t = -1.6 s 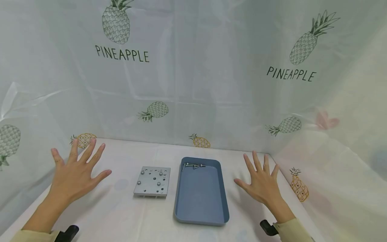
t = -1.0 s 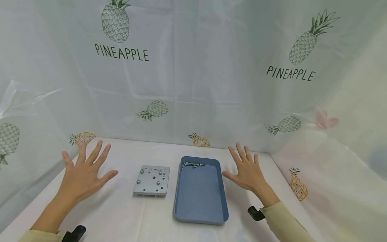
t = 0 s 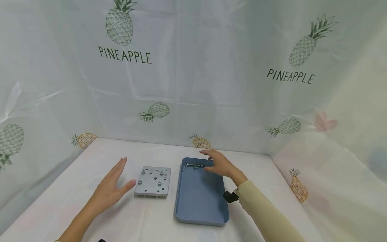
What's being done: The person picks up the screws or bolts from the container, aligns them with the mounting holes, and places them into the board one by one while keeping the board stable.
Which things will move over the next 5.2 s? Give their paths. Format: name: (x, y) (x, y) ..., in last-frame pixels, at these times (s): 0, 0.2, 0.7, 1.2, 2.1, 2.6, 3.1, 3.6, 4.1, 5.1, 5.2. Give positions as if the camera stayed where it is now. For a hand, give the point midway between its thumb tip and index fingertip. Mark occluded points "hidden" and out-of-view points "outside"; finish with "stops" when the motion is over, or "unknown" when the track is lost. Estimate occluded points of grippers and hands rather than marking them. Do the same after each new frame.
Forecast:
small silver screw: (197, 168) (197, 168) (197, 168) (197, 168) (199, 169) (200, 168) (198, 168) (197, 167) (195, 167) (181, 164) (179, 164)
left hand: (129, 171) (132, 174) (137, 178) (139, 182) (140, 187) stops
right hand: (203, 162) (202, 164) (203, 169) (203, 171) (204, 173) (203, 171) (201, 172) (198, 170) (197, 170) (181, 166) (180, 166)

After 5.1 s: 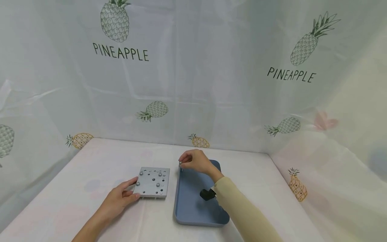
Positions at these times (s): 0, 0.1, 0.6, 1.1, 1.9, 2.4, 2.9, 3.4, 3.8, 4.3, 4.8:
small silver screw: (180, 165) (178, 165) (172, 164) (164, 165) (150, 167) (146, 168) (145, 168) stops
right hand: (180, 167) (178, 166) (171, 167) (163, 168) (149, 170) (145, 170) (144, 171) (144, 172) (149, 169) (183, 162) (194, 166)

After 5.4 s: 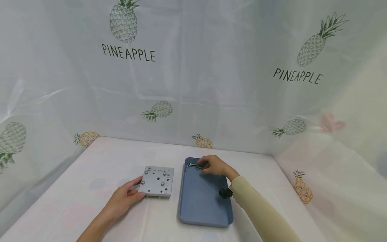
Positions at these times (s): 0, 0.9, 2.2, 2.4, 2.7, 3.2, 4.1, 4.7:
flat-head silver screw: (200, 167) (198, 172) (199, 170) (198, 168) (196, 167) (189, 164) (174, 165) (165, 166)
right hand: (200, 171) (199, 175) (199, 173) (199, 171) (196, 169) (190, 166) (173, 166) (164, 167)

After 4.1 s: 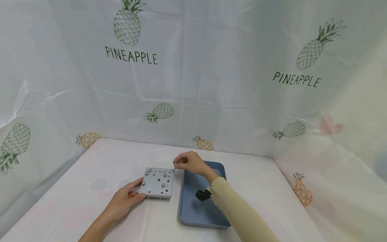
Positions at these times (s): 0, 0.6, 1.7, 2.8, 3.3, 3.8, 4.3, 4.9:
flat-head silver screw: (175, 166) (166, 167) (160, 170) stops
right hand: (174, 167) (165, 168) (158, 172) (159, 173) (173, 166) (198, 168) (201, 173) (201, 174)

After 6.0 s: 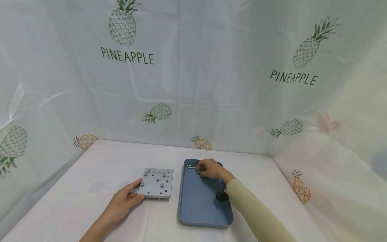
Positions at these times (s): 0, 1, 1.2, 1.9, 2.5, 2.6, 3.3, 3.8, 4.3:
small silver bolt: (198, 172) (195, 171) (192, 170) (183, 169) (176, 168) (175, 168) (170, 170) stops
right hand: (200, 175) (196, 174) (194, 173) (183, 171) (175, 170) (174, 170) (169, 171) (167, 173) (167, 174)

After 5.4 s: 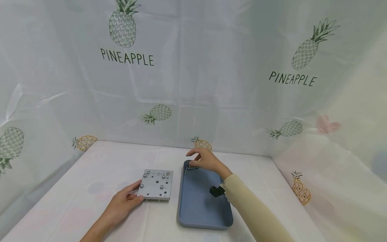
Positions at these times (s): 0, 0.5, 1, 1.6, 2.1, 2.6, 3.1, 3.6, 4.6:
small silver screw: (192, 169) (192, 169) (191, 170) (190, 173) (190, 173) (187, 173) (181, 172) (176, 173) (168, 178)
right hand: (188, 162) (191, 170) (190, 173) (190, 176) (191, 175) (187, 174) (181, 174) (175, 174) (167, 180)

